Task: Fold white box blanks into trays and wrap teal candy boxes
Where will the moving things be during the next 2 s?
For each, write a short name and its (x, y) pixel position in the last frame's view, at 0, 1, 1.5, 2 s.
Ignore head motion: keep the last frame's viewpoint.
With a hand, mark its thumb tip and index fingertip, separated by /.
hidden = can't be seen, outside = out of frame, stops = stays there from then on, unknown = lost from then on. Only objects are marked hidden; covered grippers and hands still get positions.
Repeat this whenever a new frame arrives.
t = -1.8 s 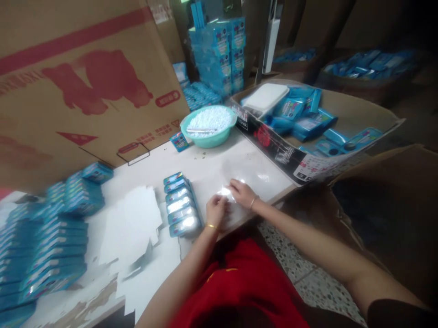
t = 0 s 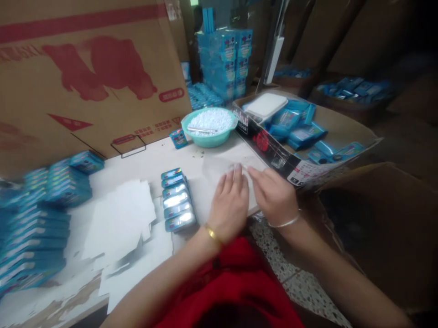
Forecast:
clear plastic wrapping sheet: (229, 175) (215, 185) (205, 193) (203, 191)
row of teal candy boxes: (177, 200) (177, 200) (189, 201) (186, 199)
left hand: (240, 196)/(251, 181) (182, 195)/(187, 195) unknown
right hand: (254, 179)/(245, 169) (228, 192)/(224, 187) (211, 209)/(203, 209) (210, 202)/(209, 204)

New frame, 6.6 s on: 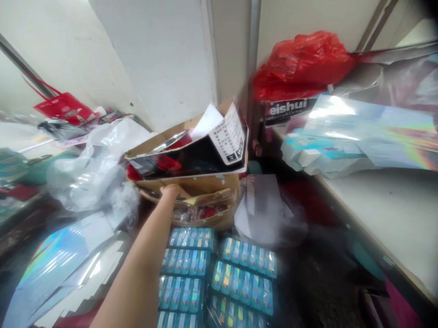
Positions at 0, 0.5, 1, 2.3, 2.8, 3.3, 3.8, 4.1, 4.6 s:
dark smartphone: hidden (170, 193) (172, 244) hidden hidden hidden hidden hidden hidden

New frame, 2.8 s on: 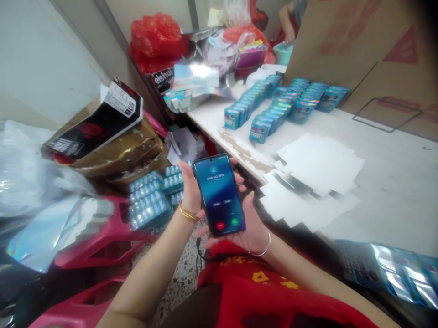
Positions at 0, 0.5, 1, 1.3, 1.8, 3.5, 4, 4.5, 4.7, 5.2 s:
dark smartphone: (220, 195) (222, 193) (226, 190) (225, 189) (226, 190) (256, 187) (271, 189) (273, 193) stops
left hand: (179, 158)/(237, 161) (190, 152)/(241, 159) (200, 148)/(246, 157) (202, 147)/(247, 157) (200, 144)/(249, 152) (256, 133)/(305, 158) unknown
right hand: (252, 190)/(204, 204) (253, 186)/(209, 194) (256, 182)/(214, 188) (258, 181)/(215, 186) (257, 180)/(216, 183) (304, 190)/(258, 179) (335, 202)/(289, 181) (351, 211)/(306, 183) (349, 213)/(302, 186) (349, 214)/(303, 186)

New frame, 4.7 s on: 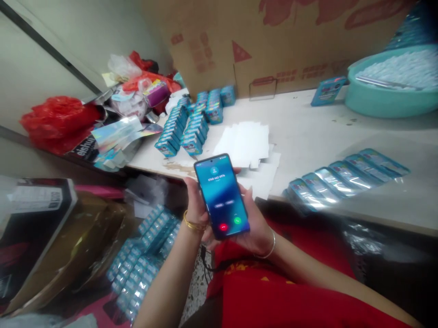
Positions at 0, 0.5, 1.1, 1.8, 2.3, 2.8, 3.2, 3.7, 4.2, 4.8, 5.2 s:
dark smartphone: (222, 196) (225, 195) (226, 194) (223, 195) (224, 196) (224, 195) (222, 195) (222, 198) (223, 199) (231, 201) (231, 201)
left hand: (186, 173)/(237, 169) (191, 174)/(239, 169) (195, 171)/(241, 169) (193, 172)/(238, 170) (197, 174)/(239, 175) (196, 174)/(238, 175) (194, 174)/(237, 176) (195, 176)/(239, 178) (196, 176)/(240, 180) (206, 178)/(248, 183) (207, 178)/(248, 183)
right hand: (247, 187)/(215, 185) (250, 186)/(218, 184) (250, 185)/(219, 185) (246, 188)/(225, 184) (237, 227)/(230, 214) (235, 230)/(228, 212) (233, 227)/(226, 213) (234, 227)/(227, 216) (255, 229)/(253, 225) (240, 229)/(235, 223) (240, 229)/(236, 224)

